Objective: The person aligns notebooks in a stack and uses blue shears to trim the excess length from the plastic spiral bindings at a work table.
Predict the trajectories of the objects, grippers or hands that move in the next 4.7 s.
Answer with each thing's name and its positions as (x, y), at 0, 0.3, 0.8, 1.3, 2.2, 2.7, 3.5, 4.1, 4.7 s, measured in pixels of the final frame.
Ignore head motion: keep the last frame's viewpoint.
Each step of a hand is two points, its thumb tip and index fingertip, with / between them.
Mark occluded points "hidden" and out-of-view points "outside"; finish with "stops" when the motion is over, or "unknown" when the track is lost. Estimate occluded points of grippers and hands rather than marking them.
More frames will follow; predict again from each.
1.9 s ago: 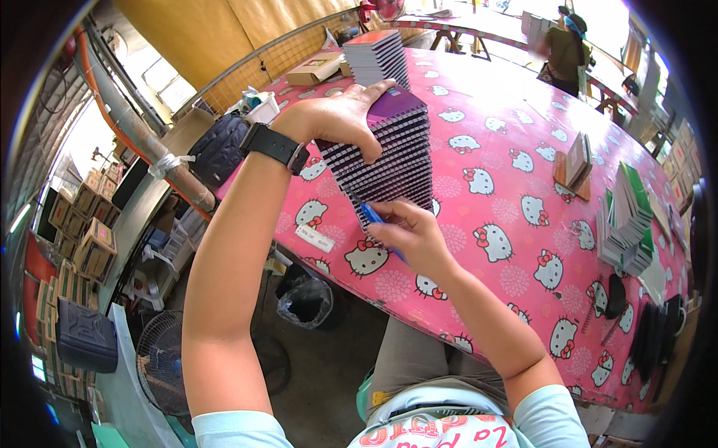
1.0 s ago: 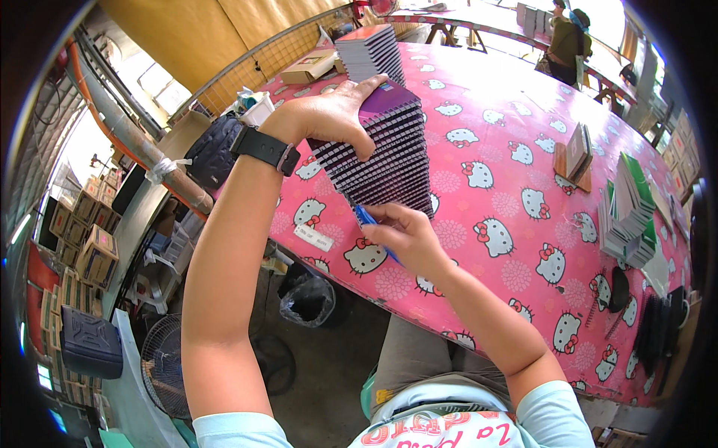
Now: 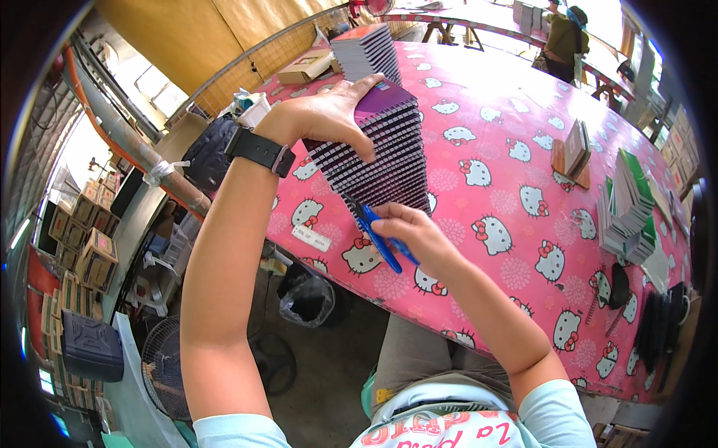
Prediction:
blue-handled shears: (378, 234) (375, 231) (377, 239) (374, 230) (374, 231) (376, 238) (379, 256) (383, 256) (380, 247)
left hand: (369, 151)/(375, 75) (380, 79)/(354, 87) (369, 81)/(357, 87) (366, 78)/(355, 88) (367, 76)/(359, 84) (371, 74)/(359, 88) stops
right hand: (374, 223)/(366, 220) (376, 247)/(376, 212) (369, 242)/(366, 221) (378, 244)/(377, 216) (378, 244)/(377, 219) (377, 253)/(379, 228) (380, 250)/(368, 246) (374, 256)/(371, 238) (377, 261)/(377, 239)

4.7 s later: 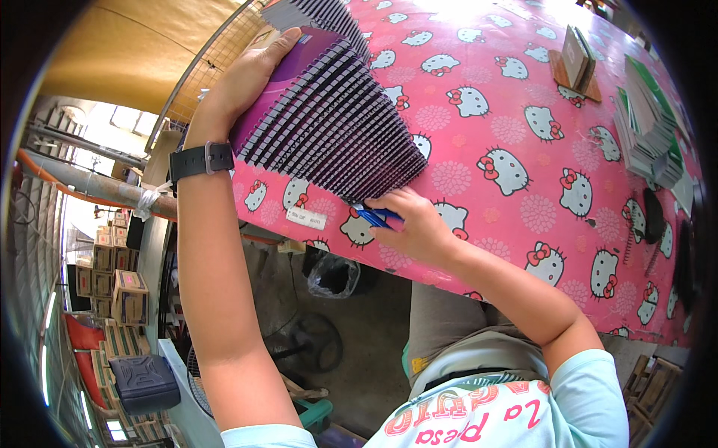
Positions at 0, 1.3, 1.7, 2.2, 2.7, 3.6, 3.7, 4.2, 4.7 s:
blue-handled shears: (374, 215) (384, 224) (384, 221) (381, 220) (390, 223) stops
right hand: (374, 231)/(369, 207) (377, 226)/(374, 220) (390, 234)/(382, 211) (393, 233)/(382, 209) (398, 234)/(388, 206) (395, 236)/(389, 214) (392, 233)/(389, 217) (396, 236)/(391, 209) (397, 239)/(396, 213)

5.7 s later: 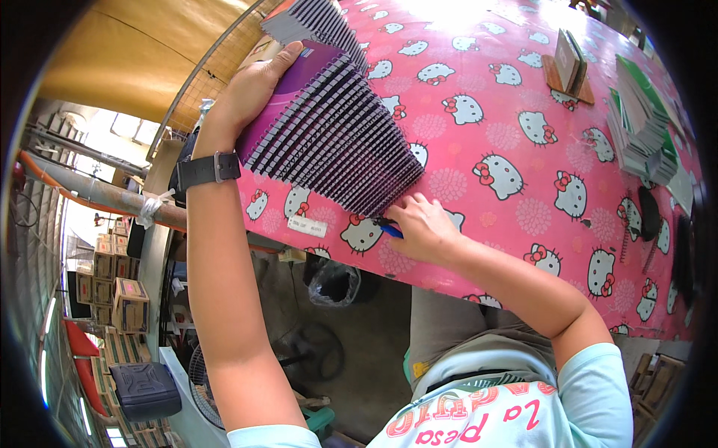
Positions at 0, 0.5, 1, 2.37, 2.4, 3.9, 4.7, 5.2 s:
blue-handled shears: (388, 227) (410, 231) (474, 268) (522, 193) (519, 188) (541, 190) (528, 175) (551, 168)
stack of purple spiral notebooks: (331, 128) (332, 127) (309, 153) (372, 125) (374, 124) (369, 111) stops
left hand: (293, 45)/(293, 72) (295, 44)/(294, 65) (260, 200)/(254, 197) (469, 189)/(433, 180) (470, 187)/(433, 178) (266, 125)/(285, 107) (509, 367)/(489, 365) (372, 151)/(345, 158)
right hand: (392, 239)/(393, 219) (392, 225)/(399, 227) (468, 283)/(454, 259) (509, 186)/(502, 162) (508, 181)/(500, 161) (442, 132)/(454, 81) (517, 198)/(528, 159) (559, 174)/(535, 162)

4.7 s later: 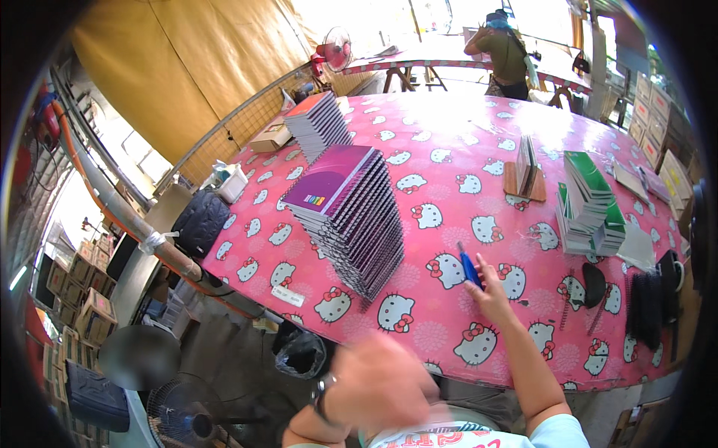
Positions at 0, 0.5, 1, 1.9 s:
blue-handled shears: (469, 268) (486, 260) (390, 242) (365, 233)
left hand: (419, 382)/(404, 379) (344, 245)/(326, 248) (314, 230)/(302, 222) (308, 234)/(313, 238)
right hand: (461, 286)/(474, 255) (496, 264)/(478, 256) (393, 262)/(395, 229) (375, 248)/(385, 223)

